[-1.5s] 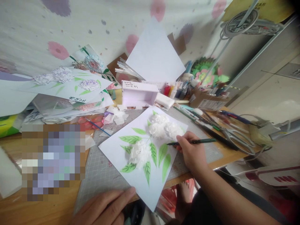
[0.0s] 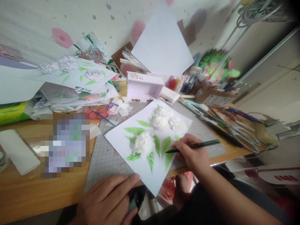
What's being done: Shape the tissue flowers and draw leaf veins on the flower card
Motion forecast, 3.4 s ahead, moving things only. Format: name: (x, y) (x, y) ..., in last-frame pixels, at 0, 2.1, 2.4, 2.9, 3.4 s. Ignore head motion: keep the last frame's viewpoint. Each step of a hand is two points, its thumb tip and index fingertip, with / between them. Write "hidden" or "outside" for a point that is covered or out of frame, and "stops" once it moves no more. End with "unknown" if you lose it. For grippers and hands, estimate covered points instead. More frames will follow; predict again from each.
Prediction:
dark green brush pen: (193, 146) (192, 136) (194, 137) (203, 150) (202, 155)
right hand: (175, 141)/(179, 149) (178, 129)/(182, 137) (180, 129)/(184, 138) (185, 140)/(188, 150) (182, 145)/(186, 156)

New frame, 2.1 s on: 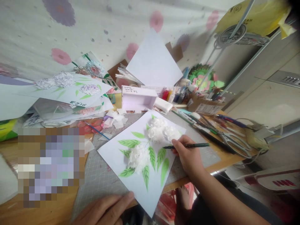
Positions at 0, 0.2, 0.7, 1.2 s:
dark green brush pen: (187, 146) (188, 147) (197, 161) (197, 166)
right hand: (172, 139)/(177, 148) (174, 139)/(179, 148) (179, 151)/(183, 162) (177, 157)/(182, 168)

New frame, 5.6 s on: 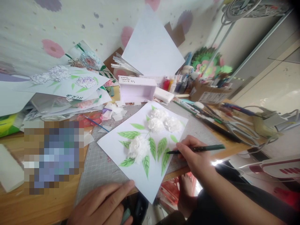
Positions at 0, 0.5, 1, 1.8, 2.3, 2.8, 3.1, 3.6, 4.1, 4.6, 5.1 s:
white card with tissue flowers and green leaves: (145, 144) (145, 144) (145, 144) (145, 144) (145, 144) (145, 144) (145, 144) (145, 144) (152, 147) (160, 156) (160, 140)
dark green brush pen: (196, 149) (196, 149) (195, 151) (193, 157) (208, 146) (206, 167) (198, 171) (214, 163) (197, 142) (211, 158) (205, 156)
teal pen cap: hidden hidden hidden (125, 216) (125, 216) outside (135, 223) outside outside (123, 218) (114, 209)
right hand: (176, 143)/(181, 152) (176, 143)/(181, 153) (175, 145)/(181, 155) (173, 154)/(180, 163) (187, 140)/(195, 149) (183, 159)/(191, 165) (177, 164)/(185, 173) (189, 151)/(195, 158) (190, 138)/(182, 132) (205, 152)/(195, 148) (198, 150)/(192, 146)

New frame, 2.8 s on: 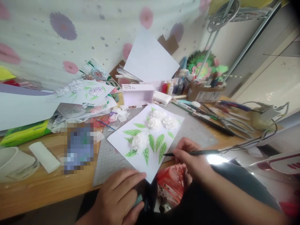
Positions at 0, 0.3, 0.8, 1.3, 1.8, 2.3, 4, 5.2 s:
white card with tissue flowers and green leaves: (148, 137) (148, 137) (148, 137) (150, 141) (157, 148) (157, 135) (144, 125) (144, 125)
dark green brush pen: (192, 153) (187, 158) (198, 150) (191, 137) (203, 149) (198, 149) (182, 136) (184, 137)
teal pen cap: (138, 200) (137, 195) (132, 204) (134, 193) (128, 186) (121, 177) (159, 170) (159, 170)
left hand: (136, 199)/(138, 201) (137, 194)/(139, 197) (132, 203)/(135, 203) (137, 199)/(145, 178) (131, 189)/(138, 183) (133, 177)/(131, 169) (148, 168)/(147, 168) (150, 170)/(146, 169)
right hand: (174, 149)/(181, 153) (170, 153)/(176, 160) (179, 142)/(184, 147) (184, 134)/(178, 129) (197, 144)/(188, 141) (191, 144)/(187, 140) (166, 133)/(169, 137) (167, 135)/(170, 140)

